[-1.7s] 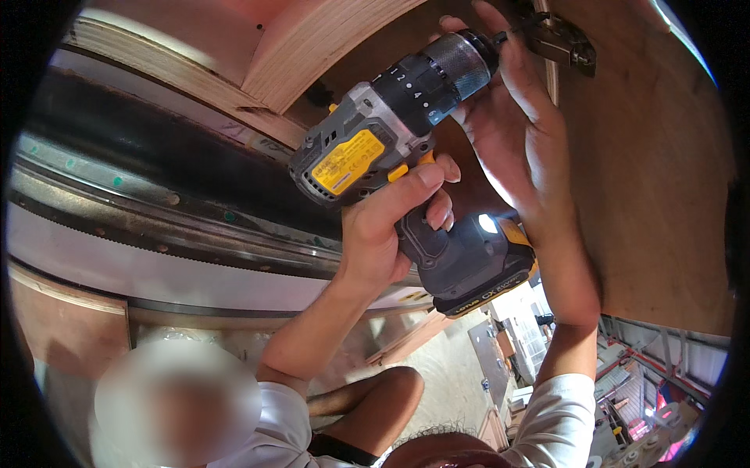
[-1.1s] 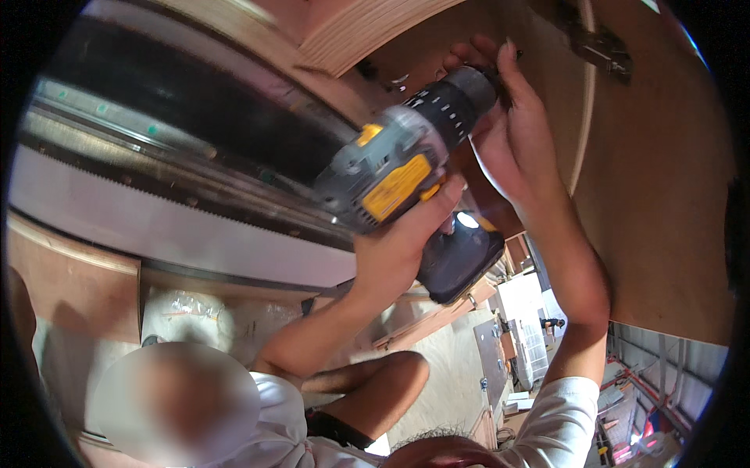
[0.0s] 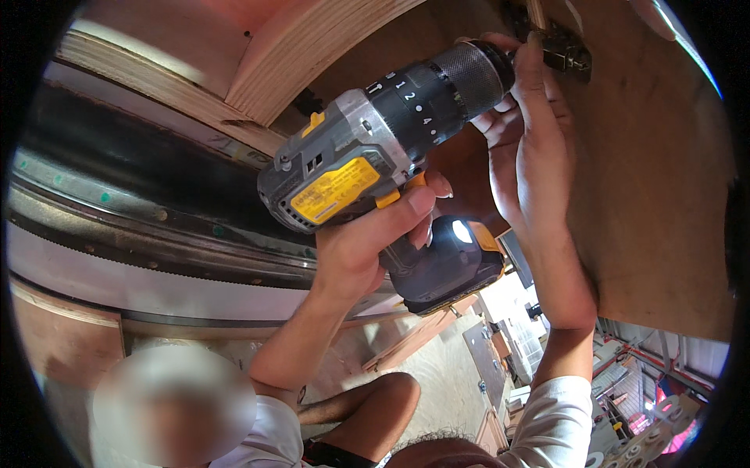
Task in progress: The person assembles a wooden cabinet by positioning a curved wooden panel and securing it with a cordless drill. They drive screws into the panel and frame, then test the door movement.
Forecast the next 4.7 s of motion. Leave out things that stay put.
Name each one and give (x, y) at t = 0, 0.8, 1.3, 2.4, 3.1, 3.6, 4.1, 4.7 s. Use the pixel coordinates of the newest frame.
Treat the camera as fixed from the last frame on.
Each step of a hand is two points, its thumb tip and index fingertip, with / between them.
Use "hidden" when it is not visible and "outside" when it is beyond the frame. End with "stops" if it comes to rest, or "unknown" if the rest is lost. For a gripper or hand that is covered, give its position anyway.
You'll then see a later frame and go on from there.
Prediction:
gray and yellow cordless drill: (369, 164) (385, 164) (382, 152) (354, 212) (386, 175) (385, 172) (393, 170) (392, 171)
left hand: (419, 196)/(414, 147) (433, 188)/(433, 150) (430, 188)/(432, 152) (397, 236)/(402, 195) (414, 199)/(426, 163) (415, 195)/(429, 166) (429, 192)/(437, 167) (429, 194)/(433, 161)
right hand: (540, 58)/(489, 43) (541, 49)/(493, 32) (538, 51)/(492, 32) (506, 71)/(460, 75) (524, 54)/(467, 65) (517, 50)/(461, 62) (525, 50)/(468, 58) (510, 41)/(458, 56)

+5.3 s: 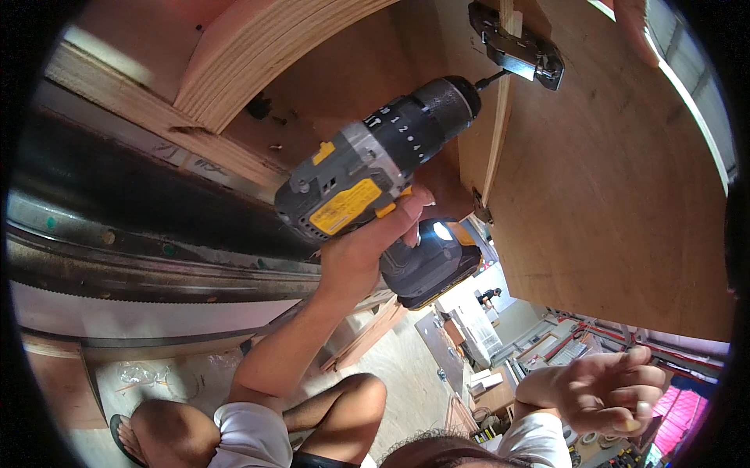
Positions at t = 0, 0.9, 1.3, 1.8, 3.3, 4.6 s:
gray and yellow cordless drill: (373, 175) (343, 228) (304, 296) (264, 355) (225, 377) (283, 412)
plywood cabinet door with hinges: (609, 193) (603, 183) (606, 167) (593, 184) (607, 186) (580, 185)
left hand: (416, 202)/(424, 193) (385, 252)/(384, 239) (347, 327)/(346, 298) (289, 364)/(284, 333) (277, 390)/(259, 390) (289, 395)/(272, 372)
right hand: (580, 424)/(640, 386) (637, 270)/(667, 256) (676, 292)/(696, 262) (683, 287)/(704, 269) (651, 240)/(677, 212) (682, 269)/(694, 245)

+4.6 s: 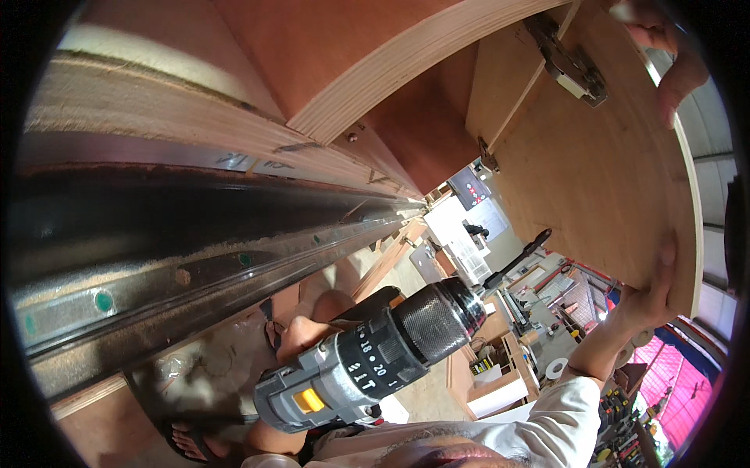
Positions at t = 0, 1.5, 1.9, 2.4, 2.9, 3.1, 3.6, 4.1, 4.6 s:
gray and yellow cordless drill: (352, 372) (354, 342) (342, 330) (346, 335) (363, 338) (368, 340) (374, 333) (378, 324) (380, 329)
left hand: (357, 356)/(332, 337) (384, 338)/(353, 287) (380, 329)/(365, 300) (387, 336)/(359, 285) (374, 325)/(360, 305) (373, 326)/(363, 309) (378, 324)/(370, 305) (375, 324)/(368, 303) (379, 320)/(374, 298)
right hand: (665, 251)/(678, 234) (665, 259)/(681, 241) (670, 255)/(683, 235) (669, 257)/(682, 244) (669, 271)/(686, 253) (669, 273)/(688, 255) (672, 277)/(692, 259) (677, 265)/(696, 253) (671, 278)/(691, 258)

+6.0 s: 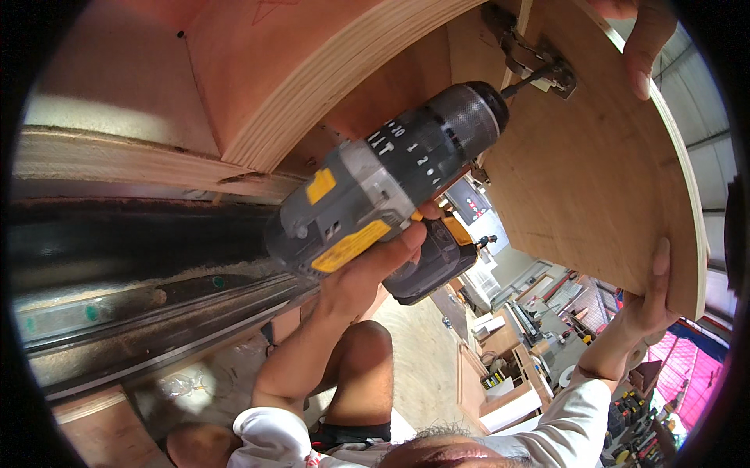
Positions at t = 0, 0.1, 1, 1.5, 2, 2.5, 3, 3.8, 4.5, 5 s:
gray and yellow cordless drill: (381, 199) (391, 192) (399, 182) (399, 174) (401, 173) (402, 171) (406, 170) (417, 173) (407, 215) (391, 201)
plywood cabinet door with hinges: (598, 173) (599, 174) (599, 168) (594, 164) (595, 166) (594, 162) (593, 159) (591, 164) (597, 174) (581, 160)
left hand: (415, 233)/(415, 203) (420, 226)/(421, 196) (432, 206)/(436, 186) (440, 201)/(453, 203) (444, 192)/(448, 199) (445, 187)/(444, 192) (450, 187)/(446, 181) (450, 190)/(461, 188) (433, 235)/(435, 222) (415, 211)/(424, 185)
right hand: (659, 255)/(679, 232) (658, 257)/(677, 232) (648, 258)/(672, 241) (668, 284)/(691, 179) (676, 292)/(688, 158) (675, 258)/(676, 146) (674, 236)/(687, 149) (669, 241)/(699, 173) (691, 265)/(725, 238) (616, 209)/(643, 177)

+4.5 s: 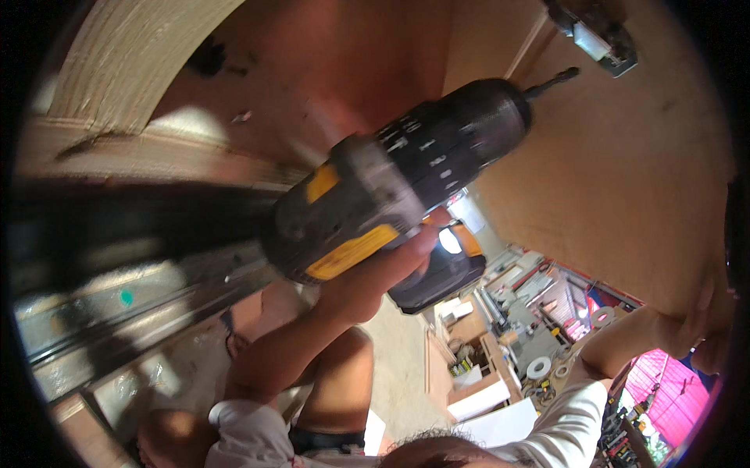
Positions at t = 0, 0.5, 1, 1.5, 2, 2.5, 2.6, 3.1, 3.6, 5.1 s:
gray and yellow cordless drill: (387, 205) (365, 184) (360, 168) (369, 157) (364, 156) (351, 159) (368, 151) (365, 153) (362, 149) (103, 436)
plywood cabinet door with hinges: (609, 175) (594, 159) (586, 158) (602, 160) (589, 162) (580, 163) (590, 169) (583, 161) (593, 152) (604, 163)
left hand: (421, 234)/(423, 216) (400, 200)/(412, 165) (390, 177)/(401, 127) (400, 170)/(414, 137) (407, 172)/(415, 130) (384, 162)/(404, 125) (390, 161)/(410, 125) (389, 163)/(407, 129) (397, 160)/(404, 120) outside/(117, 382)

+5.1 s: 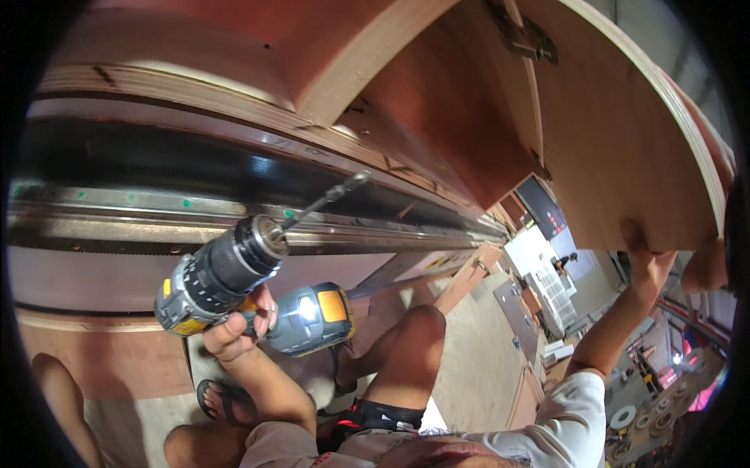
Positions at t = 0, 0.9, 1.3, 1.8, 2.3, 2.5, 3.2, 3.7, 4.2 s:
gray and yellow cordless drill: (213, 298) (186, 307) (188, 314) (195, 314) (181, 307) (202, 284) (291, 322) (292, 352) (293, 350)
plywood cabinet door with hinges: (621, 140) (622, 167) (622, 163) (622, 163) (541, 136) (528, 124) (456, 101) (398, 115) (398, 115)
left hand: (229, 326)/(247, 273) (193, 336)/(208, 286) (197, 346)/(221, 312) (199, 342)/(221, 300) (198, 337)/(212, 290) (215, 327)/(217, 272) (306, 343)/(296, 314) (308, 366)/(292, 340) (307, 364)/(292, 351)
right hand: (625, 236)/(647, 203) (646, 291)/(687, 242) (661, 326)/(697, 273) (660, 321)/(675, 287) (617, 276)/(627, 265) (599, 264)/(611, 257) (569, 253)/(590, 236) (485, 278)/(495, 261) (432, 269)/(430, 263)

